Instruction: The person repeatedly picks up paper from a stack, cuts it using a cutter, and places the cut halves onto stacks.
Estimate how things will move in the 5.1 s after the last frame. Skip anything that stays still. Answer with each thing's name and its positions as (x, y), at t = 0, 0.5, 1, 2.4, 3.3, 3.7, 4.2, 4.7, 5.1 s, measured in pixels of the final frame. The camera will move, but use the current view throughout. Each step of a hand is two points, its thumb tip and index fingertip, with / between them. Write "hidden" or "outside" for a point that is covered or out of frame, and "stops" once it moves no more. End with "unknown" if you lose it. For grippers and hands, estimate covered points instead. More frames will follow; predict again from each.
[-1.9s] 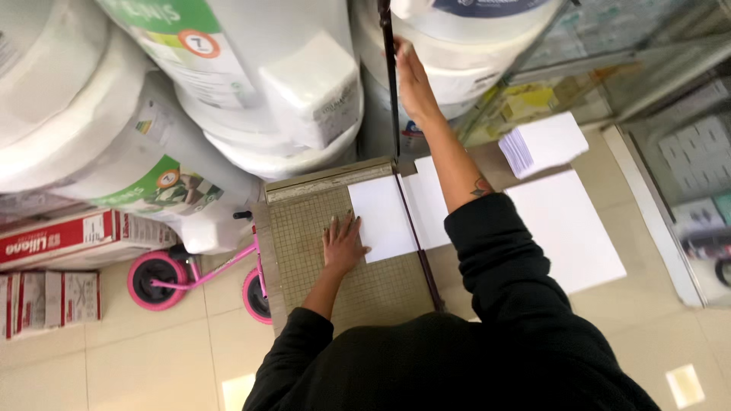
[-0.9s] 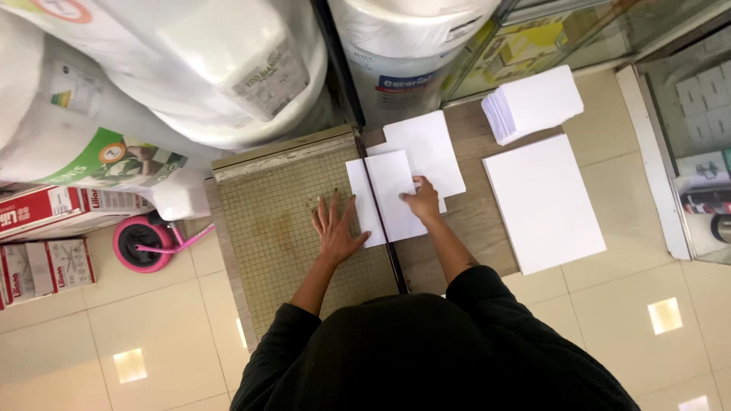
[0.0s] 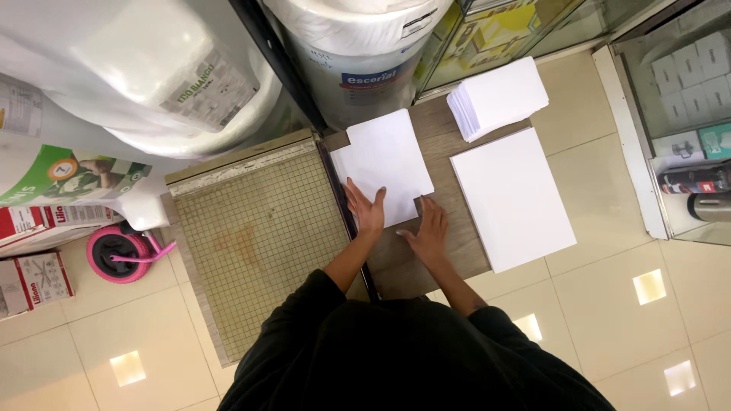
white half sheet of paper: (375, 186) (382, 163) (385, 157) (378, 148) stops
white paper sheet: (513, 199) (513, 199) (513, 199) (528, 205) (528, 208) (525, 222) (437, 198) (294, 241) (265, 253)
left hand: (386, 187)/(348, 175) (386, 171)/(354, 158) (375, 157)/(352, 149) (425, 256)/(432, 251) (470, 260)/(488, 243) (483, 232)/(475, 194) (364, 211)/(361, 201) (248, 289)/(246, 282) (222, 296)/(220, 290)
right hand: (393, 228)/(421, 195) (404, 208)/(422, 187) (412, 189)/(423, 173) (516, 257)/(537, 267) (524, 277)/(526, 277) (527, 282)/(529, 279) (500, 246)/(503, 236) (367, 235)/(369, 222) (365, 244)/(365, 235)

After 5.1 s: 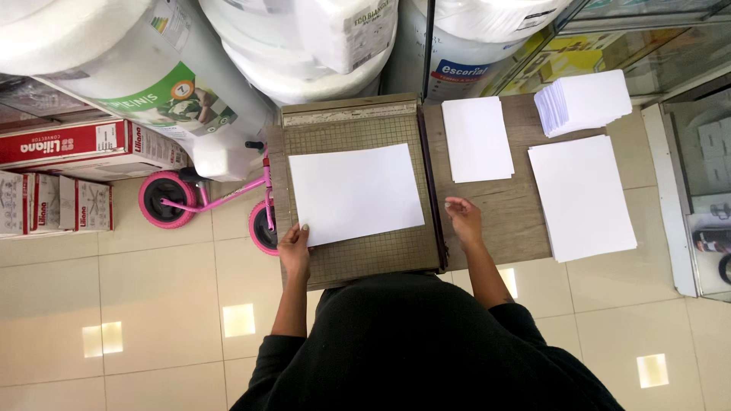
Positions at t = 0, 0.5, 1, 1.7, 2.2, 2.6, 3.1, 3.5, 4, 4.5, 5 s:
black paper cutter blade arm: (429, 46) (429, 46) (429, 46) (429, 46) (429, 46) (429, 46) (429, 46) (429, 46) outside outside (459, 158)
white paper sheet: (355, 194) (411, 184) (427, 164) (424, 152) (425, 151) (425, 151) (424, 152) (430, 149) (421, 150) (425, 151) (415, 154)
left hand: (306, 225)/(303, 221) (346, 214)/(338, 202) (371, 197)/(364, 160) (372, 187)/(367, 150) stops
right hand: (446, 206)/(446, 198) (469, 206)/(474, 198) (485, 184)/(490, 176) (482, 168)/(487, 160) (483, 168)/(489, 160) (484, 172)/(490, 163) (487, 170)/(493, 163) (496, 78)/(502, 66) outside outside (529, 242)/(457, 176)

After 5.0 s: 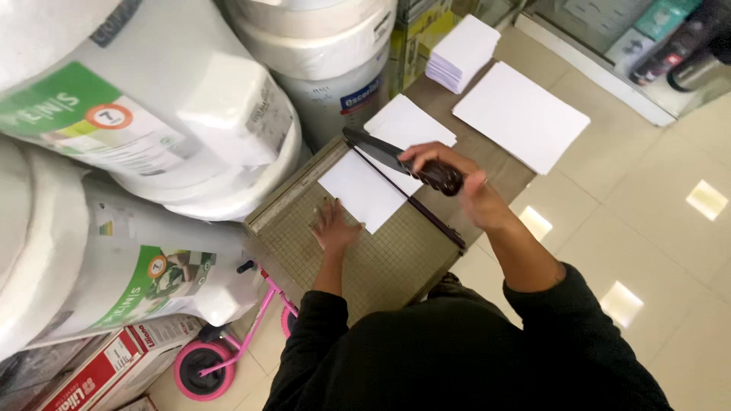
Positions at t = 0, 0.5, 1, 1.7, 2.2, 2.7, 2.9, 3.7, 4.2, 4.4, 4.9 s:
black paper cutter blade arm: (405, 160) (425, 204) (427, 205) (330, 75) (306, 75) (296, 76) stops
white paper sheet: (375, 180) (383, 180) (382, 184) (364, 193) (365, 191) (364, 191) (386, 179) (400, 154) (397, 134) (398, 132) (400, 125)
left hand: (362, 225)/(336, 200) (365, 231)/(338, 203) (365, 233)/(338, 204) (363, 229)/(335, 203) (366, 227)/(338, 201) (370, 227)/(340, 201) (391, 210)/(359, 186) (427, 167)/(392, 169) (387, 130)/(373, 147) (381, 132)/(371, 148) (424, 169)/(418, 156)
right hand: (495, 179)/(413, 173) (496, 276)/(499, 268) (505, 274)/(507, 268) (341, 67)/(310, 59) (323, 65)/(307, 69) (371, 153)/(379, 137) (402, 175)/(403, 162) (413, 146)/(416, 145) (413, 126)/(421, 116) (416, 125)/(418, 114) (537, 155)/(576, 151)

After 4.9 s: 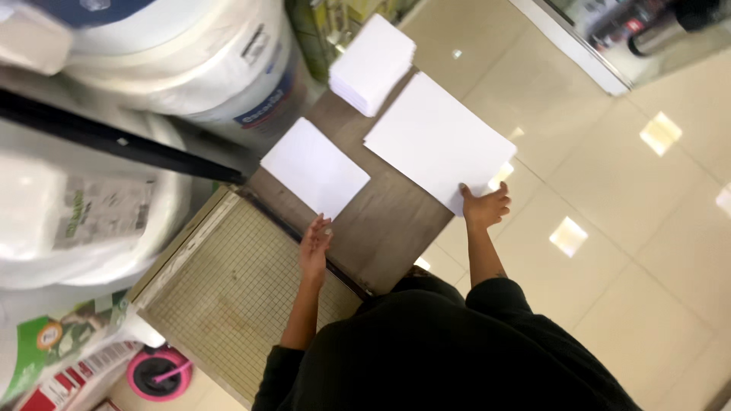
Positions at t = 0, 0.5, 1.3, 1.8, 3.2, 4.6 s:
white paper sheet: (440, 142) (445, 145) (458, 145) (363, 195) (298, 215) (276, 219)
left hand: (327, 231)/(321, 214) (340, 239)/(336, 223) (340, 249)/(336, 234) (256, 308)/(269, 289) (233, 326)/(217, 316) (262, 299)/(232, 276)
right hand: (463, 188)/(503, 184) (486, 196)/(494, 198) (497, 198)/(499, 191) (422, 219)/(420, 216) (337, 210)/(337, 199) (324, 177)/(323, 165)

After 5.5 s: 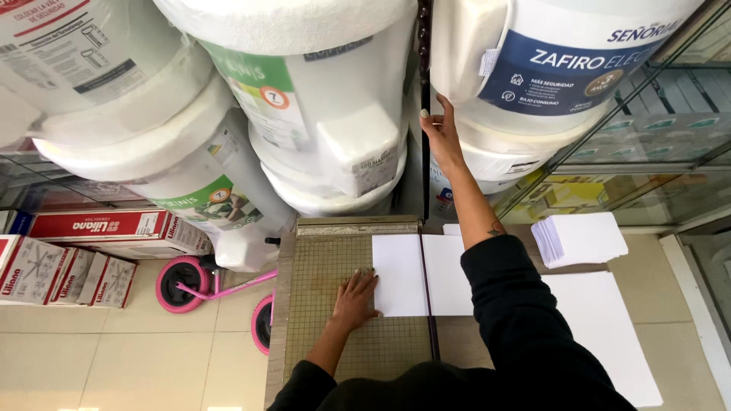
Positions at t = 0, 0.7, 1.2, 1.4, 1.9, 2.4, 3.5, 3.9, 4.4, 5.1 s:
black paper cutter blade arm: (425, 103) (447, 290) (442, 347) (443, 335) (452, 352) (447, 273) (427, 168) stops
white paper sheet: (425, 275) (427, 277) (429, 280) (426, 284) (405, 280) (403, 280) (401, 281) (420, 289) (449, 285) (462, 274)
left hand: (379, 315)/(377, 278) (381, 315)/(380, 281) (385, 321)/(381, 284) (383, 324)/(378, 286) (382, 324)/(378, 286) (381, 323)/(377, 287) (381, 323)/(378, 285) (405, 329)/(396, 285) (471, 309)/(442, 278) (469, 278)/(436, 260)
right hand: (421, 111)/(438, 96) (528, 334)/(445, 295) outside outside outside (445, 272)/(480, 250) (433, 206)/(443, 201) (439, 300)/(450, 287) (475, 295)/(491, 288) (488, 280)/(504, 275)

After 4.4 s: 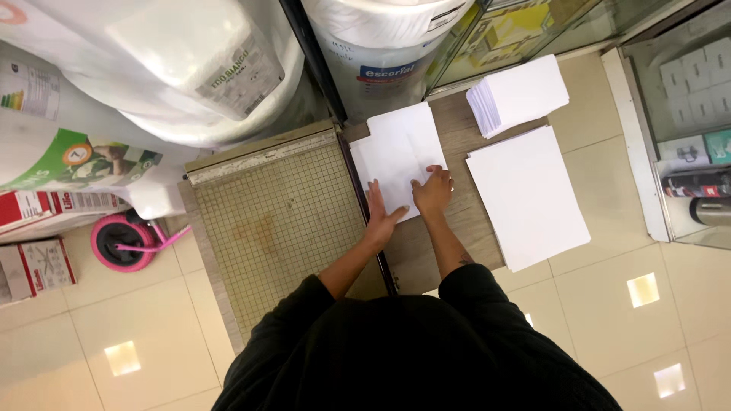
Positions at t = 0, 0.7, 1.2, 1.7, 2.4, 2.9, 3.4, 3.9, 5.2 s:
white paper sheet: (386, 178) (399, 161) (406, 155) (415, 158) stops
white paper sheet: (528, 198) (528, 198) (528, 198) (528, 198) (530, 199) (532, 200) (533, 203) (530, 202) (297, 236)
left hand: (407, 204)/(374, 177) (402, 169)/(365, 157) (401, 160)/(375, 155) (403, 161)/(377, 153) (405, 178)/(377, 167) (394, 188)/(374, 173) (388, 202)/(380, 188) (368, 222)/(372, 208) (289, 279)/(293, 277)
right hand: (413, 182)/(428, 171) (425, 162)/(442, 151) (433, 202)/(447, 159) (452, 200)/(474, 173) (489, 217)/(497, 207) (494, 218)/(496, 210) (498, 217)/(503, 216) (498, 224)/(506, 216) (329, 269)/(326, 247)

